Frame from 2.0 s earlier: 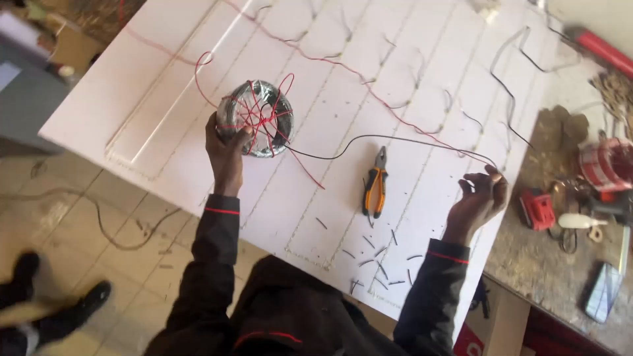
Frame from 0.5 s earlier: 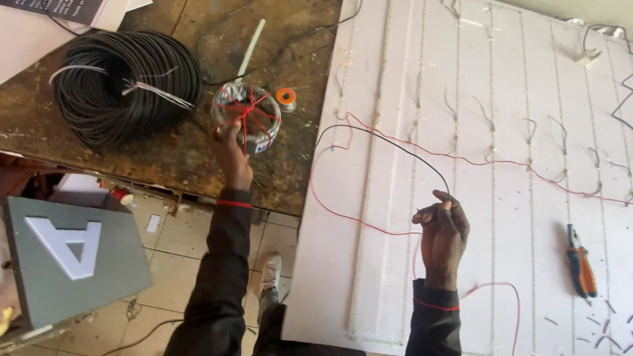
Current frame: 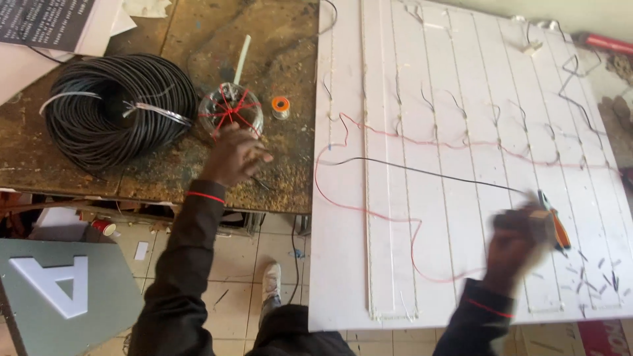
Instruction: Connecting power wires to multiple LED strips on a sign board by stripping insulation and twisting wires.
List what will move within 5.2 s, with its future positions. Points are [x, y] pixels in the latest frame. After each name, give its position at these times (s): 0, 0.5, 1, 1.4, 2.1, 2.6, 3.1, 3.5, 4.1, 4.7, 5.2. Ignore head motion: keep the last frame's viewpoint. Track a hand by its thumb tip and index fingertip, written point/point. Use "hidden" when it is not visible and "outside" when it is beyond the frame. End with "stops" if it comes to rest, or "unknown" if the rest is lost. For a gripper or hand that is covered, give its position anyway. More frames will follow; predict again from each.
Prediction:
plastic-wrapped wire coil with red ties: [230, 114] [230, 114] [230, 114] [243, 124] [244, 120] [244, 120] hidden hidden hidden hidden hidden
long thin black wire: [425, 172] [431, 169] [429, 206] [596, 188] [557, 278] [517, 276] [510, 170] [547, 173] [597, 206] [576, 178] [523, 140]
left hand: [263, 160]/[261, 153] [275, 19]/[280, 14] [411, 207]/[399, 199] [285, 144]/[284, 132] [390, 196]/[396, 179] [539, 254]/[531, 253] [486, 126]/[491, 116] [601, 147]/[598, 153] [624, 243]/[624, 241] [545, 169]/[536, 177] [532, 182]/[552, 165]
right hand: [510, 217]/[511, 226] [434, 247]/[425, 234] [323, 175]/[305, 175] [500, 131]/[495, 127] [525, 268]/[518, 250] [568, 289]/[561, 276] outside outside outside outside [618, 214]/[609, 209]

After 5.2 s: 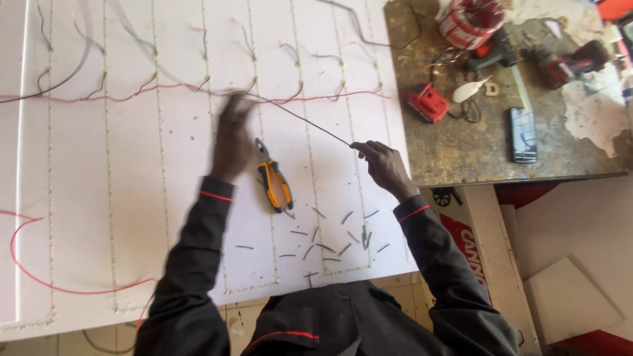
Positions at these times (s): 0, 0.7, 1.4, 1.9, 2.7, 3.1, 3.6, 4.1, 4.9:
long thin black wire: [168, 75] [150, 62] [183, 48] [254, 35] [244, 29] [228, 48] [237, 103] [236, 118] [210, 117]
orange and black pliers: [273, 178] [273, 178] [334, 165] [400, 135] [397, 135] [344, 166] [291, 206] [281, 221] [263, 243]
left hand: [244, 129]/[255, 103] [253, 145]/[253, 151] [286, 137]/[289, 139] [365, 72]/[362, 66] [373, 62]/[361, 68] [292, 122]/[294, 106] [273, 198]/[293, 174] [269, 232]/[288, 192] [239, 251]/[238, 241]
right hand: [367, 153]/[352, 148] [314, 143]/[312, 130] [334, 172]/[322, 155] [392, 140]/[389, 134] [390, 141]/[388, 135] [342, 177]/[334, 166] [293, 222]/[278, 206] [285, 238]/[269, 224] [267, 261]/[244, 235]

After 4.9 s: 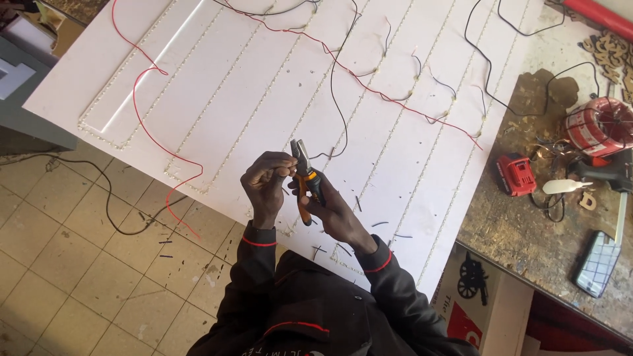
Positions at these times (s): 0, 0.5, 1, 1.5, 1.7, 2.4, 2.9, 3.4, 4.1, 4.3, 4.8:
long thin black wire: [338, 51] [350, 23] [369, 15] [377, 3] outside outside outside outside [374, 19] [369, 32] [371, 31]
orange and black pliers: [307, 180] [316, 184] [311, 179] [334, 173] [347, 170] [389, 167] [408, 169] stops
short blue LED strip lead wire: [483, 100] [483, 100] [483, 100] [483, 100] [483, 100] [483, 100] [483, 100] [487, 100] [494, 99] [502, 96] [495, 97]
left hand: [288, 169]/[290, 165] [300, 172]/[309, 167] [293, 158]/[307, 163] [319, 147]/[330, 155] [344, 149]/[354, 152] [416, 98]/[432, 92] [469, 87]/[472, 86] [471, 88]/[474, 89] [487, 94]/[489, 96] stops
right hand: [301, 195]/[296, 165] [304, 204]/[299, 173] [304, 185]/[304, 169] [317, 182]/[321, 166] [327, 179]/[333, 160] [378, 178]/[379, 170] [466, 123]/[470, 116] [487, 100]/[487, 98] [480, 100]/[477, 102] [491, 97]/[487, 96] [486, 100]/[486, 99]

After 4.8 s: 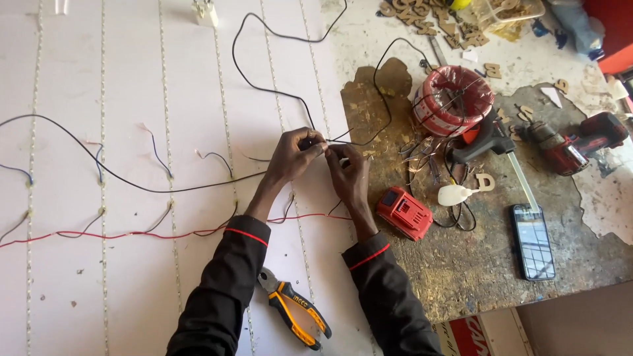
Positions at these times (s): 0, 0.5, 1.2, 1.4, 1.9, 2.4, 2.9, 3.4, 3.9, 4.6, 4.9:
long thin black wire: [119, 178] [121, 183] [140, 193] [140, 195] [141, 204] [143, 211] [160, 184] [156, 178] [151, 178] [150, 172] [147, 170]
left hand: [325, 147]/[327, 145] [325, 148]/[326, 146] [319, 143]/[322, 144] [319, 145]/[322, 144] [322, 138]/[325, 139] [325, 137]/[325, 142] [322, 149]/[327, 147] [323, 145]/[329, 143] [319, 150]/[323, 150] [316, 159]/[319, 154] [316, 151]/[322, 152]

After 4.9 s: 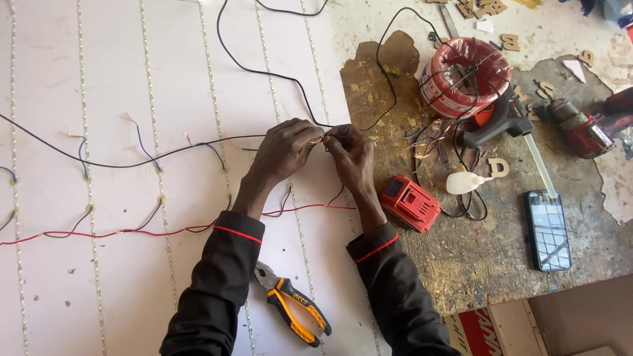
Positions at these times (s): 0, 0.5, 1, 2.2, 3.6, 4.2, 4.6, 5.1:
long thin black wire: [133, 164] [142, 162] [136, 170] [132, 171] [153, 160] [151, 160] [145, 163] [145, 166]
left hand: [315, 138]/[322, 139] [317, 130]/[320, 132] [309, 127]/[317, 112] [312, 129]/[314, 133] [301, 133]/[313, 138] [317, 131]/[319, 133] [311, 130]/[307, 127] [319, 132]/[323, 132]
right hand: [324, 137]/[326, 134] [322, 140]/[324, 134] [315, 141]/[313, 136] [315, 138]/[317, 133] [316, 139]/[315, 136] [322, 136]/[321, 131] [316, 142]/[316, 137] [322, 136]/[323, 129]

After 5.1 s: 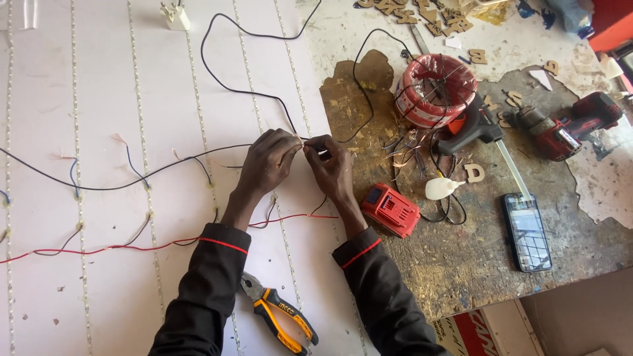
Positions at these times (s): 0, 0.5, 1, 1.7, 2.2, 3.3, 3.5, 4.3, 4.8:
long thin black wire: [133, 182] [127, 178] [120, 181] [128, 186] [126, 185] [134, 176] [128, 176] [136, 179] [140, 177]
left hand: [300, 144]/[304, 145] [293, 152]/[294, 157] [295, 151]/[298, 158] [300, 147]/[303, 150] [300, 149]/[298, 151] [294, 142]/[295, 153] [296, 141]/[298, 149] [299, 145]/[304, 147] [298, 151]/[303, 153]
right hand: [305, 148]/[305, 142] [302, 152]/[298, 150] [300, 153]/[297, 155] [311, 138]/[312, 135] [304, 153]/[303, 148] [304, 151]/[303, 149] [304, 151]/[304, 149] [310, 148]/[311, 145] [307, 150]/[309, 147]

